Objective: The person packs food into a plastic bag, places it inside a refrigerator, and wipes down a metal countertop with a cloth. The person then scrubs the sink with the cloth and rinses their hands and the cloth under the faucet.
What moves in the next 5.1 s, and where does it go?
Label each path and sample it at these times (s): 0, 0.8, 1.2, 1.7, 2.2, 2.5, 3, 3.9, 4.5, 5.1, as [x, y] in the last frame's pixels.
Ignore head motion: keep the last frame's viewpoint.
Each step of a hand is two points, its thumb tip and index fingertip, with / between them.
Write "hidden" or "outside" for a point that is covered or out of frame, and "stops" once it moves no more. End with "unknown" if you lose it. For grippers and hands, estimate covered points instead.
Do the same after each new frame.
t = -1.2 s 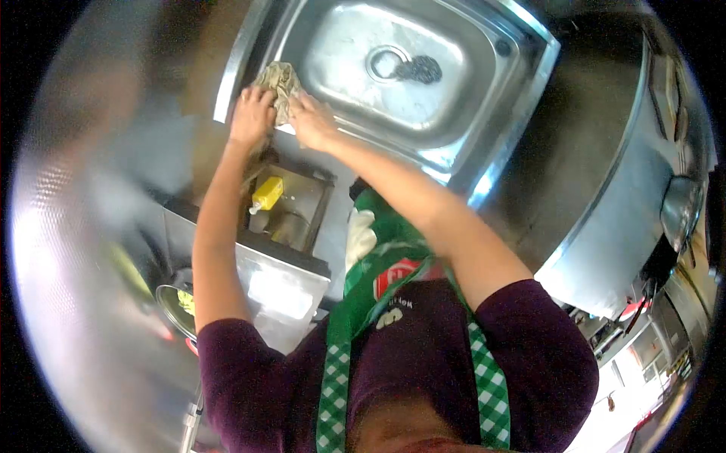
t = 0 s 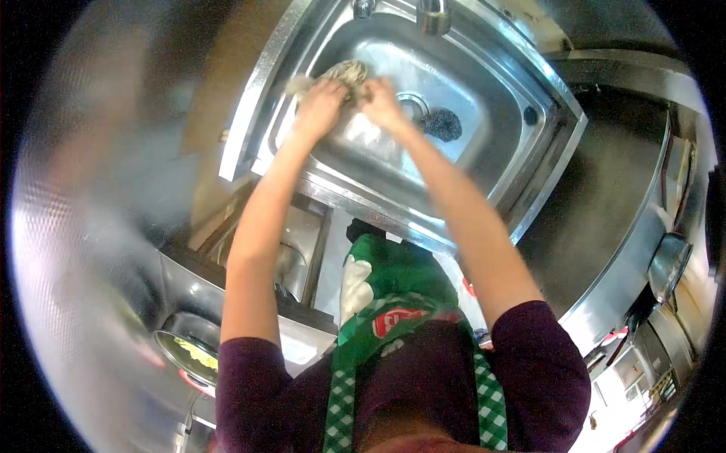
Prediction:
beige cleaning cloth: [344, 79] [386, 172] [413, 174] [410, 173] [401, 59] [354, 56] [366, 33] [426, 166] stops
left hand: [335, 107]/[341, 94] [284, 145]/[283, 135] [289, 152]/[290, 144] [290, 149]/[290, 143] [282, 153]/[277, 145] [271, 164]/[260, 159] [273, 161]/[258, 157] [357, 60]/[373, 70] [430, 78]/[434, 83] [421, 110]/[409, 96]
right hand: [355, 100]/[360, 84] [371, 169]/[373, 168] [403, 175]/[396, 166] [397, 176]/[395, 168] [404, 74]/[406, 60] [359, 77]/[367, 64] [387, 44]/[381, 29] [402, 63]/[383, 66] [395, 136]/[431, 102] [370, 86]/[363, 87]

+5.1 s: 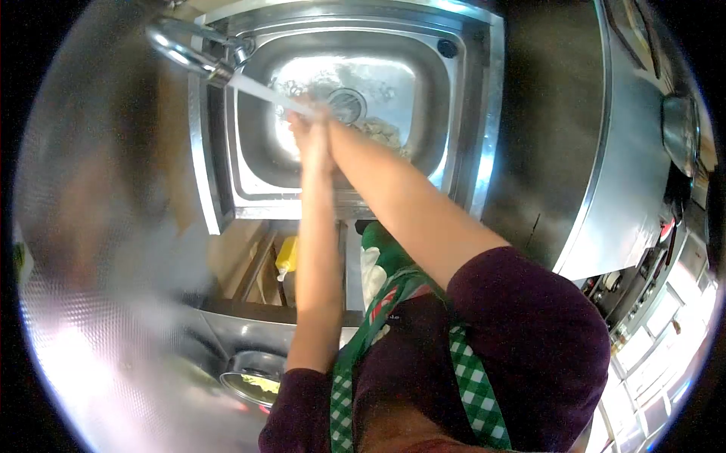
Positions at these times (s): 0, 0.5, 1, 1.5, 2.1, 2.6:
left hand: [319, 109]/[309, 101] [310, 81]/[321, 81] [251, 54]/[241, 54] [355, 146]/[343, 128] [468, 253]/[461, 249] [552, 269]/[548, 267]
right hand: [293, 105]/[289, 108] [307, 97]/[309, 99] [326, 146]/[325, 138] [349, 207]/[355, 206] [495, 341]/[499, 336] [503, 345]/[501, 342]

